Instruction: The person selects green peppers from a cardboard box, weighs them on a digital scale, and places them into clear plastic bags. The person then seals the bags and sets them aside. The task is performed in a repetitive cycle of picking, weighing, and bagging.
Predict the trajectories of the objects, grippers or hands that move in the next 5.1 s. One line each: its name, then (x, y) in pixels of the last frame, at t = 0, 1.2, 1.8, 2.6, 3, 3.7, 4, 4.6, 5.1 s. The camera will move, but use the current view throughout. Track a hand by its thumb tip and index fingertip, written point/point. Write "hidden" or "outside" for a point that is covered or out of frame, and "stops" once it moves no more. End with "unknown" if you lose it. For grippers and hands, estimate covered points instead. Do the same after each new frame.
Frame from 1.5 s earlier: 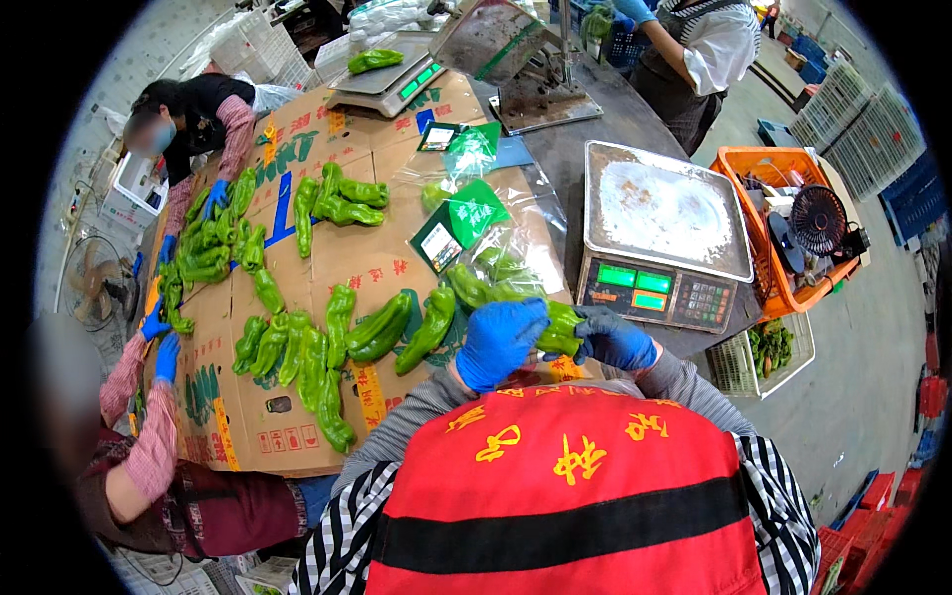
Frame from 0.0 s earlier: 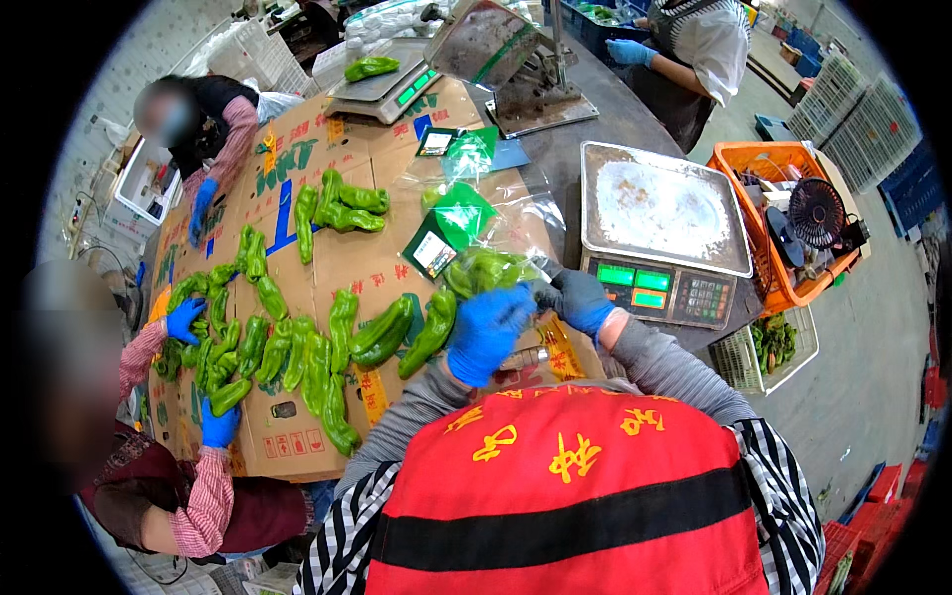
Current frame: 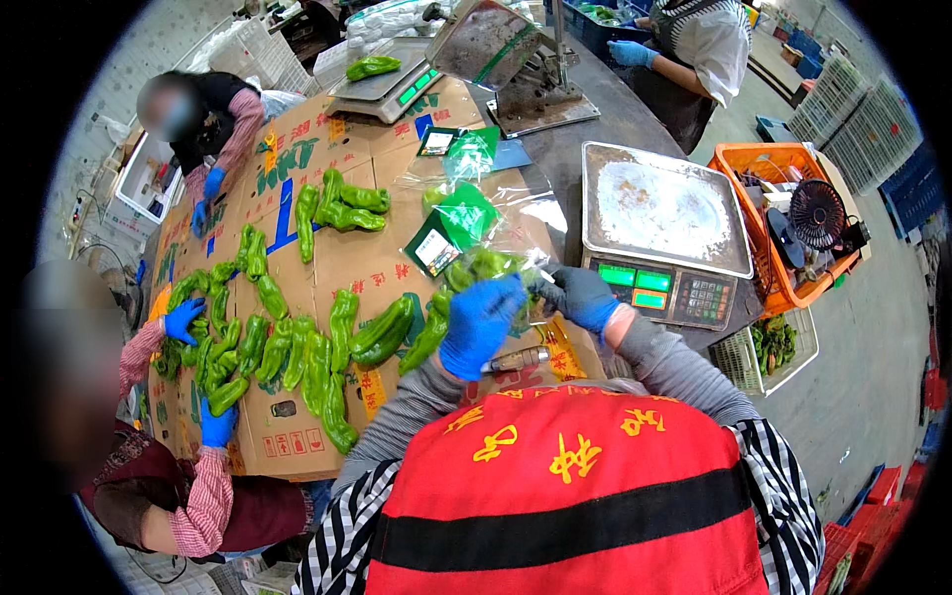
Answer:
clear plastic bag with green label: (479, 253) (561, 116) (623, 37) stops
green pepper: (494, 271) (580, 118) (582, 124) (582, 124) hidden hidden hidden hidden hidden
broad smooth green pepper: (384, 332) (384, 332) (385, 315) (543, 255) (561, 257) (545, 270) (557, 261) (590, 263) (658, 210)
long tapered green pepper: (297, 353) (297, 353) (297, 353) (297, 353) (307, 336) (420, 316) (534, 346) (555, 354) (549, 307)
left hand: (521, 296)/(521, 291) (318, 314)/(328, 304) (403, 327)/(370, 302) (301, 359)/(283, 345) (304, 355)/(294, 350) (381, 305)/(394, 286) (511, 272)/(524, 236) (538, 272)/(539, 227) (491, 242)/(500, 215)
right hand: (533, 287)/(537, 273) (627, 75)/(623, 70) (640, 164)/(635, 140) (551, 313)/(532, 273) (578, 283)/(550, 272) (579, 298)/(577, 238) (594, 286)/(586, 228) (610, 298)/(603, 227) (663, 228)/(679, 194)

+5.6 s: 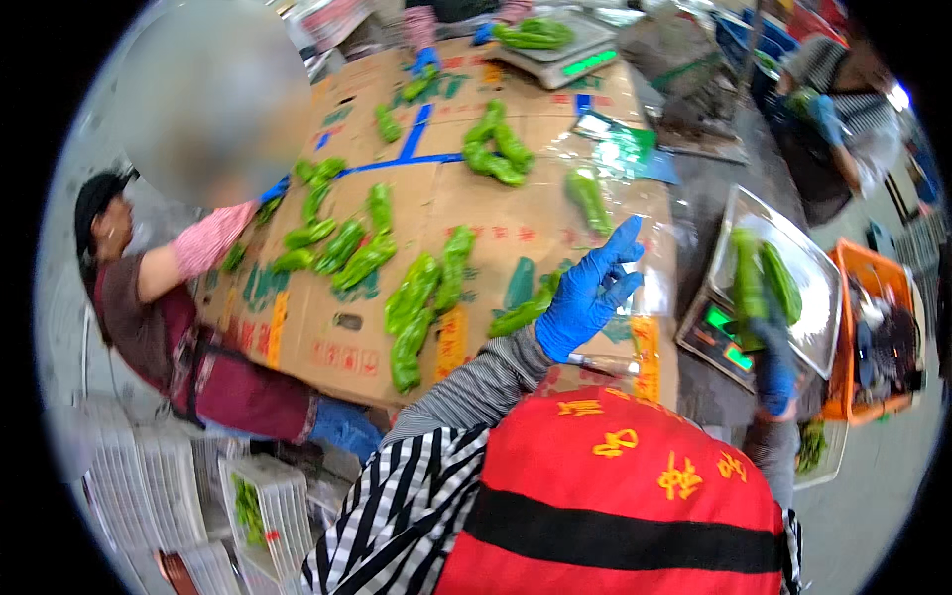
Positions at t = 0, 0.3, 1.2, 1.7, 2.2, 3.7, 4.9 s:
long tapered green pepper: (747, 283) (771, 278) stops
long wrinkled green pepper: (409, 350) (409, 350) (409, 350) (416, 355) (548, 272) (681, 303) (793, 267)
bumpy pointed green pepper: (364, 260) (364, 260) (455, 258) (451, 251) stops
left hand: (621, 279)/(625, 230) (404, 259)/(384, 235) (430, 241)/(423, 250) (426, 360)/(405, 348) (548, 285)/(569, 249) (650, 309)/(661, 253) (615, 320)/(626, 310)
right hand: (761, 321)/(758, 288) (814, 298)/(821, 281) (832, 304)/(834, 285) (836, 322)/(838, 299) (670, 337)/(646, 307) (689, 343)/(695, 304) (840, 308)/(846, 292)

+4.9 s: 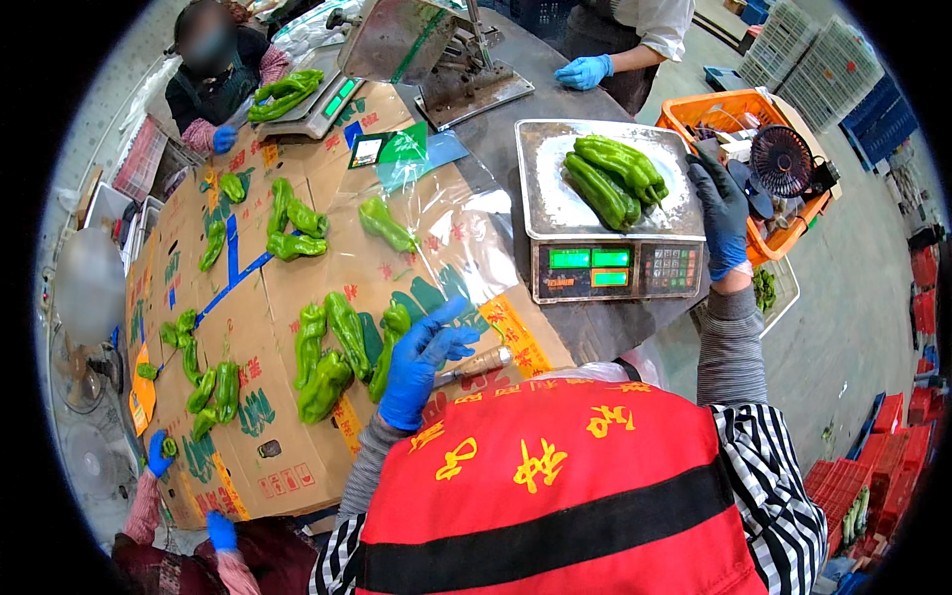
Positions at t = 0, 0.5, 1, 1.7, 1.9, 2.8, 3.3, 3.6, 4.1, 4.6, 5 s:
thick lobed green pepper: (226, 391) (226, 391) (226, 391) (226, 391) (226, 391) (229, 384) (253, 337) (380, 273) (512, 286) (503, 312) (560, 194)
plump light green pepper: (324, 387) (324, 387) (324, 387) (313, 362) (306, 377) stops
left hand: (451, 330)/(461, 311) (458, 345)/(465, 320) (294, 358)/(284, 346) (334, 377)/(298, 355) (397, 373)/(368, 343) (236, 383)/(209, 381) (252, 353)/(260, 344) (357, 300)/(387, 299) (502, 320)/(484, 240) (472, 279)/(470, 282) (444, 275)/(459, 264)
right hand: (694, 173)/(694, 153) (695, 188)/(687, 166) (596, 242)/(578, 223) (581, 257)/(562, 239) (578, 262)/(562, 243) (566, 260)/(551, 246) (542, 277)/(522, 266) (509, 290)/(493, 212) (563, 257)/(525, 270) (543, 296)/(500, 317) (565, 233)/(577, 198)

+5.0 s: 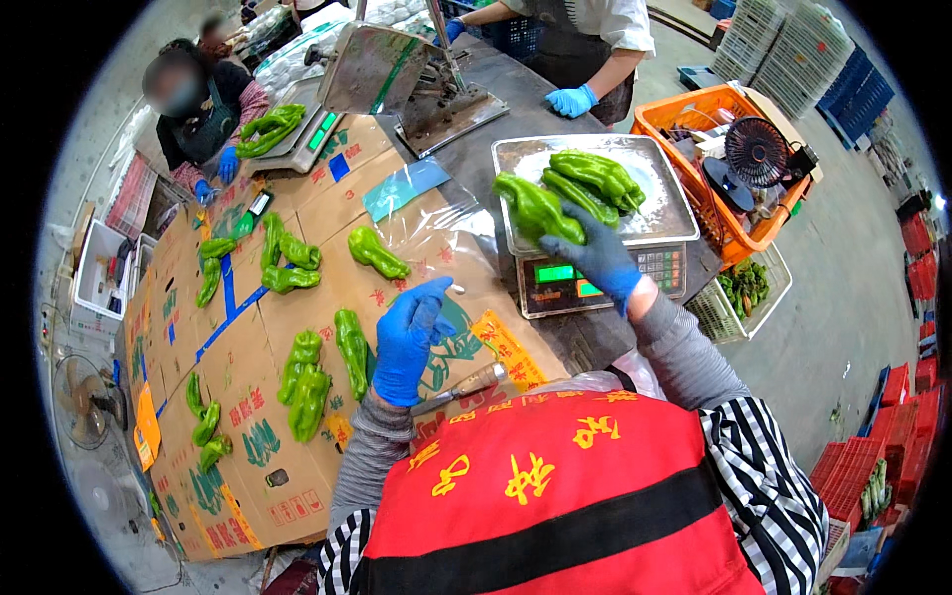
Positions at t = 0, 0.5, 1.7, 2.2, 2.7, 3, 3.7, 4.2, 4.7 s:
clear plastic bag with green label: (434, 231) (434, 231) (430, 234) (428, 237) (432, 236) (383, 203) (412, 224) (413, 228) (436, 237)
long wrinkled green pepper: (598, 177) (594, 167) (539, 352) stops
left hand: (433, 298)/(447, 287) (433, 336)/(442, 321) (452, 298)/(450, 296) (472, 310)/(458, 318) (467, 306)/(464, 296) (355, 221)/(367, 219) (425, 288)/(428, 284) (434, 308)/(435, 306) (461, 316)/(458, 315)
right hand: (546, 248)/(556, 213) (614, 190)/(622, 148) (557, 341)/(542, 322) (477, 302)/(476, 318) (508, 303)/(491, 310) (515, 328)/(502, 333) (506, 337)/(494, 342) (502, 317)/(489, 321) (381, 46)/(386, 16)

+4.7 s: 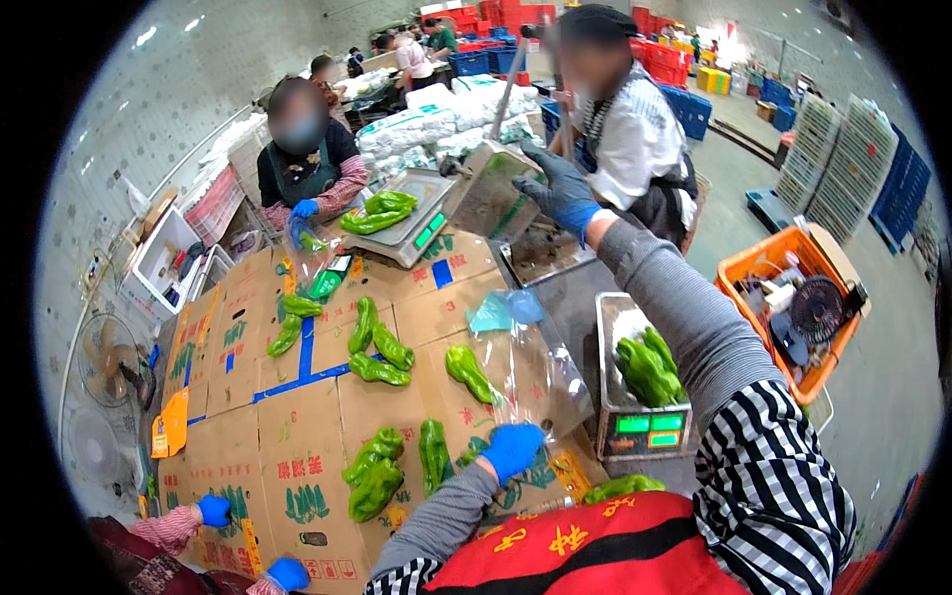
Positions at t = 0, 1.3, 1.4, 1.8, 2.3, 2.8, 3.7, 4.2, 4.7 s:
clear plastic bag with green label: (524, 364) (537, 373) (537, 378) (538, 381) (539, 385) (540, 372) (521, 375) stops
thick lobed green pepper: (644, 373) (644, 373) (644, 373) (644, 373) (644, 373) (644, 373) (637, 367) (605, 431) (584, 458)
left hand: (536, 444)/(534, 442) (542, 447)/(541, 438) (544, 448)/(543, 440) (568, 477)/(562, 452) (554, 451)/(555, 446) (523, 424)/(525, 397) (541, 447)/(542, 436) (541, 445)/(544, 432) (551, 434)/(554, 412)
right hand: (518, 181)/(524, 148) (569, 477)/(576, 487) (569, 470)/(569, 480) (561, 438)/(550, 452) (548, 440)/(551, 446) (560, 439)/(553, 451) (633, 400)/(654, 335) (625, 452)/(621, 405) (607, 449)/(583, 447)

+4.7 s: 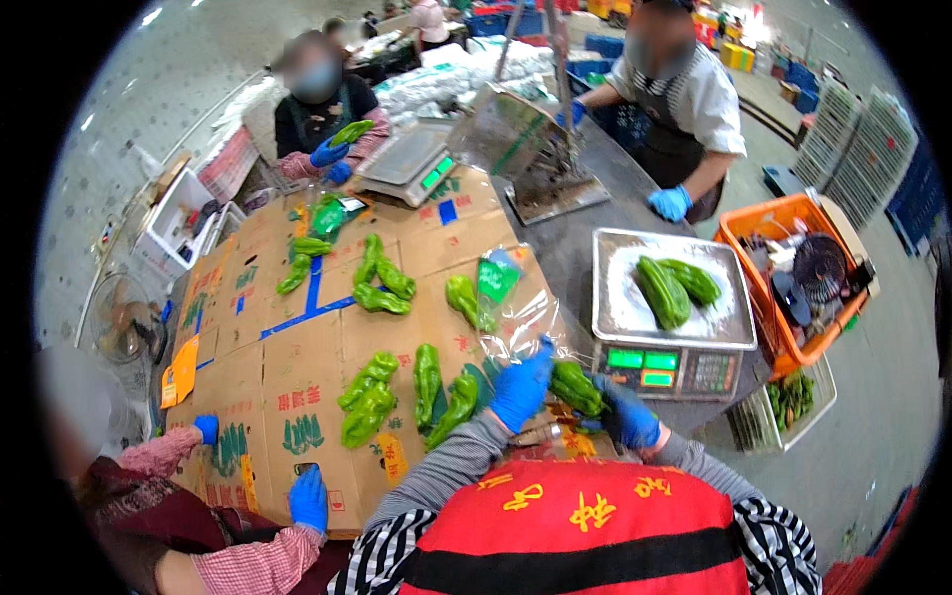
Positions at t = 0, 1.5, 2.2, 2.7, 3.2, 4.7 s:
clear plastic bag with green label: (513, 305) (538, 334) (521, 330) (523, 333) (533, 348) (512, 353)
long tapered green pepper: (663, 292) (663, 292) (663, 292) (661, 287) (604, 410) (512, 383)
thick lobed green pepper: (574, 387) (541, 331) (522, 324) (523, 326) (539, 340) (509, 343)
left hand: (545, 364)/(549, 342) (591, 416)/(604, 400) (544, 406)/(537, 386) (561, 399)/(544, 403) (606, 424)/(586, 425) (576, 430)/(553, 437)
right hand: (598, 379)/(575, 378) (551, 357)/(551, 325) (583, 427)/(568, 401) (682, 295)/(677, 280) (638, 412)/(618, 407) (667, 331)/(671, 311)

